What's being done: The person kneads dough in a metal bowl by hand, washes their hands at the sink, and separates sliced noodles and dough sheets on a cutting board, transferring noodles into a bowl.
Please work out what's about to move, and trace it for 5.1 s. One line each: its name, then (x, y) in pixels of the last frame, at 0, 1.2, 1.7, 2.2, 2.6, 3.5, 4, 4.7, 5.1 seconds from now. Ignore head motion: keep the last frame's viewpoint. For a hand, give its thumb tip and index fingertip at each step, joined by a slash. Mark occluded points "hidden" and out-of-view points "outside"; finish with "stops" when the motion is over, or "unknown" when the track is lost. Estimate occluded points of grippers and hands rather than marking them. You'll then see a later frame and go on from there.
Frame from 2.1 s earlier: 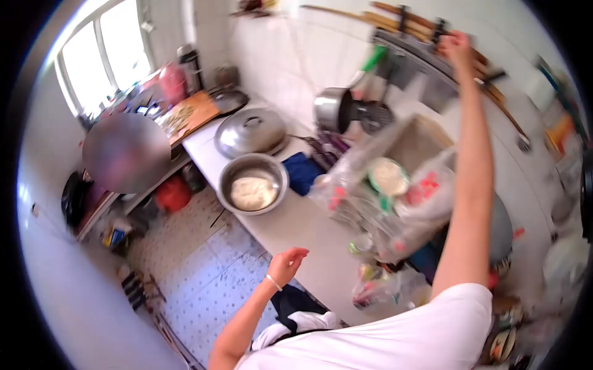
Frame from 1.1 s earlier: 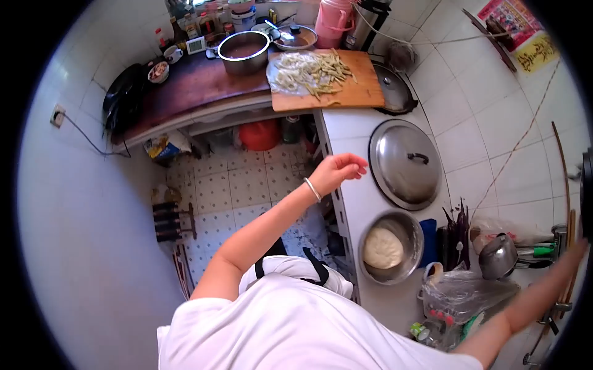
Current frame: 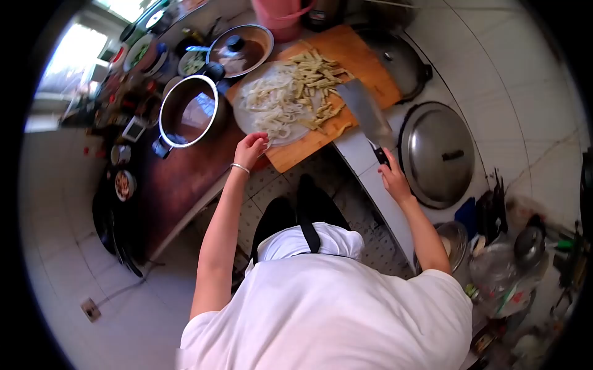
cleaver with black handle: (367, 116) (375, 133) stops
round gray metal tray: (520, 311) (520, 311) (520, 311) (520, 311) (519, 312) (528, 318) stops
large steel basin: hidden hidden hidden hidden hidden (519, 323) (520, 325) (518, 324) (514, 338)
left hand: (261, 140)/(265, 137) (342, 188)/(342, 190) (451, 318)/(454, 316) (463, 345)/(468, 338) (511, 321)/(507, 322) (527, 324)/(526, 322) stops
right hand: (383, 170)/(381, 169) (386, 191)/(397, 180) (457, 319)/(458, 311) (471, 338)/(470, 336) (493, 352)/(495, 352) (518, 328)/(521, 325) (516, 330)/(519, 325) (515, 328)/(517, 325) (508, 344)/(510, 343)

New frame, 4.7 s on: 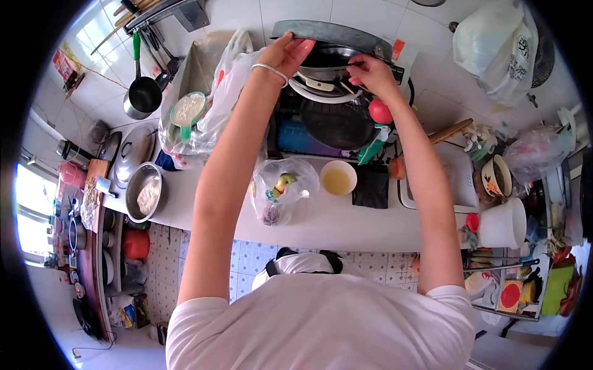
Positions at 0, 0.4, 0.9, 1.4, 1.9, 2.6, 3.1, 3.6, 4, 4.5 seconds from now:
round gray metal tray: (332, 33) (329, 25) (328, 24) (248, 59) (209, 173) (200, 236) (205, 203) (234, 203) stops
large steel basin: (330, 61) (343, 63) (344, 64) (366, 76) (409, 143) (433, 195) (391, 193) (430, 190) (420, 183) (438, 136)
cream plastic colander with chopsticks: (324, 84) (324, 84) (324, 84) (324, 84) (324, 84) (324, 84) (324, 84) (324, 84) (329, 66) (329, 66)
left hand: (287, 32)/(297, 34) (277, 28)/(284, 28) (274, 25)/(278, 26) (154, 88)/(163, 74) (124, 184)/(136, 169) (176, 252)/(181, 244) (189, 228)/(193, 225) (185, 213)/(181, 211) (296, 59)/(289, 54) (294, 57)/(289, 53)
right hand: (347, 68)/(348, 64) (377, 82)/(377, 77) (366, 82)/(368, 77) (408, 99)/(407, 90) (427, 216)/(434, 206) (429, 217)/(434, 215) (388, 223)/(395, 220) (418, 224)/(426, 221) (421, 214)/(430, 210) (450, 173)/(459, 165)

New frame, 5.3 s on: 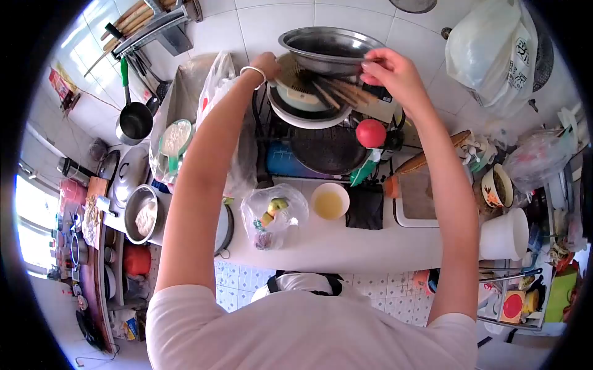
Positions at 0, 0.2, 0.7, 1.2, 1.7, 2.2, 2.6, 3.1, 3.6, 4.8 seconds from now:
large steel basin: (334, 50) (315, 57) (274, 41) (277, 44) (316, 74) (318, 77) (323, 81) (323, 81) (323, 81) hidden
cream plastic colander with chopsticks: (310, 81) (303, 83) (263, 73) (270, 74) (309, 102) (312, 105) (322, 106) (322, 106) (322, 106) hidden
small shiny steel bowl: (310, 105) (310, 105) (313, 94) (354, 88) (457, 194) (491, 203) (488, 206) (479, 206) (439, 274) (87, 280)
left hand: (279, 65)/(274, 66) (269, 57)/(268, 61) (226, 54)/(231, 55) (233, 57)/(235, 58) (271, 81)/(272, 83) (268, 80)/(271, 80) (258, 84)/(261, 86) (353, 243)/(361, 233) (274, 296)/(279, 289) (96, 294)/(97, 294)
right hand: (368, 66)/(367, 60) (350, 58)/(345, 50) (320, 122)/(323, 110) (373, 112)/(371, 108) (480, 218)/(482, 209) (487, 230)/(484, 220) (486, 227)/(482, 220) (478, 230)/(476, 226) (442, 286)/(448, 282) (87, 245)/(84, 241)

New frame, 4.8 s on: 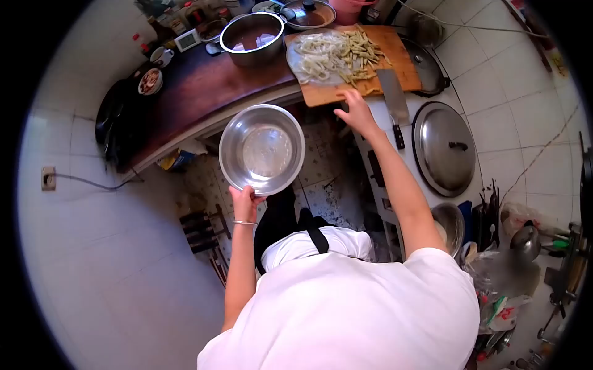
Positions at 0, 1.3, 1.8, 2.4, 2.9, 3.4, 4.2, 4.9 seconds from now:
small shiny steel bowl: (262, 150) (312, 48) (298, 59) (291, 64) (296, 60) (280, 75) (274, 79) (267, 83)
bunch of white sliced noodles: (320, 55) (331, 1) (297, 68) (290, 73) (290, 62) (279, 82) (270, 78) (268, 86)
left hand: (253, 187)/(244, 176) (292, 59)/(285, 54) (277, 75)/(268, 67) (275, 82)/(265, 76) (278, 78)/(268, 72) (260, 96)/(253, 90) (255, 101)/(249, 95) (250, 107)/(243, 100)
right hand: (337, 111)/(340, 97) outside (333, 44)/(329, 31) (331, 47)/(325, 40) (297, 59)/(293, 51) (305, 66)/(297, 59) (280, 71)/(277, 65) (304, 69)/(304, 67)

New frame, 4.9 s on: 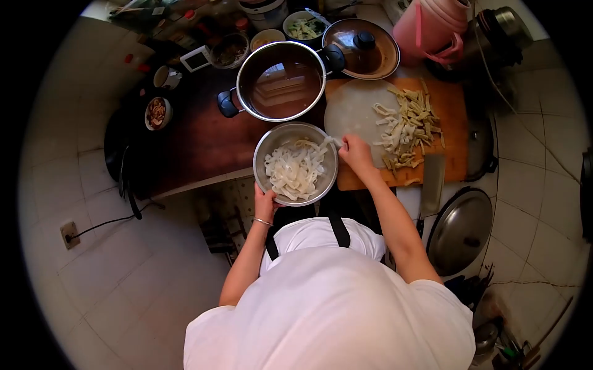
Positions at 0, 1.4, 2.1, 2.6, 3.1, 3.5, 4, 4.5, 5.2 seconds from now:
small shiny steel bowl: (296, 164) (275, 135) (285, 112) stops
steel pot with black handles: (281, 81) (200, 103) stops
bunch of white sliced noodles: (296, 169) (268, 146) (292, 115) stops
left hand: (274, 193)/(266, 175) (261, 166)/(254, 153) (336, 155)/(338, 155) (353, 112)/(355, 110) (317, 115)/(320, 107) (303, 104)/(307, 99) (274, 95)/(274, 92) (269, 95)/(267, 95) (285, 104)/(283, 98)
right hand: (342, 147)/(343, 143) (242, 75)/(241, 80) (395, 147)/(392, 131) (438, 110)/(439, 106) (303, 96)/(302, 83) (424, 154)/(428, 147) (433, 144)/(443, 138) (421, 145)/(424, 141) (438, 135)/(443, 134)

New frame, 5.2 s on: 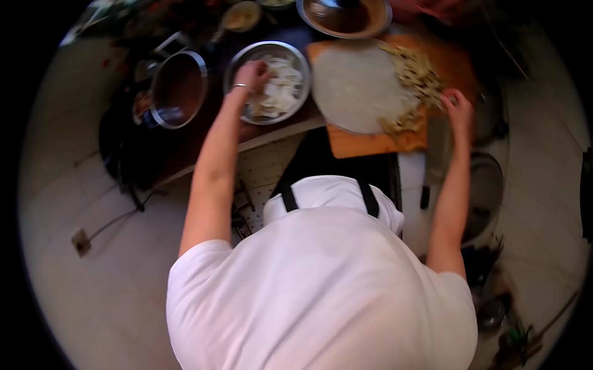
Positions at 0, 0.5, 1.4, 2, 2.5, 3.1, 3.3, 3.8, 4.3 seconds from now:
pile of yellowish sliced strips: (416, 79) (416, 79) (416, 79) (416, 79) (416, 79) (420, 74) (420, 68) (438, 76) (450, 78)
left hand: (268, 74)/(266, 68) (340, 59)/(336, 51) (408, 91)/(406, 89) (259, 80)/(258, 70) (342, 89)/(343, 82) (360, 97)/(366, 93) (291, 85)/(294, 79) (345, 72)/(350, 67) (408, 54)/(418, 39)
right hand: (441, 96)/(445, 95) (425, 103)/(428, 103) (435, 106)/(437, 106) (310, 78)/(306, 69) (395, 120)/(405, 107) (422, 100)/(422, 91) (436, 88)/(434, 78) (398, 60)/(395, 53) (436, 76)/(438, 67)

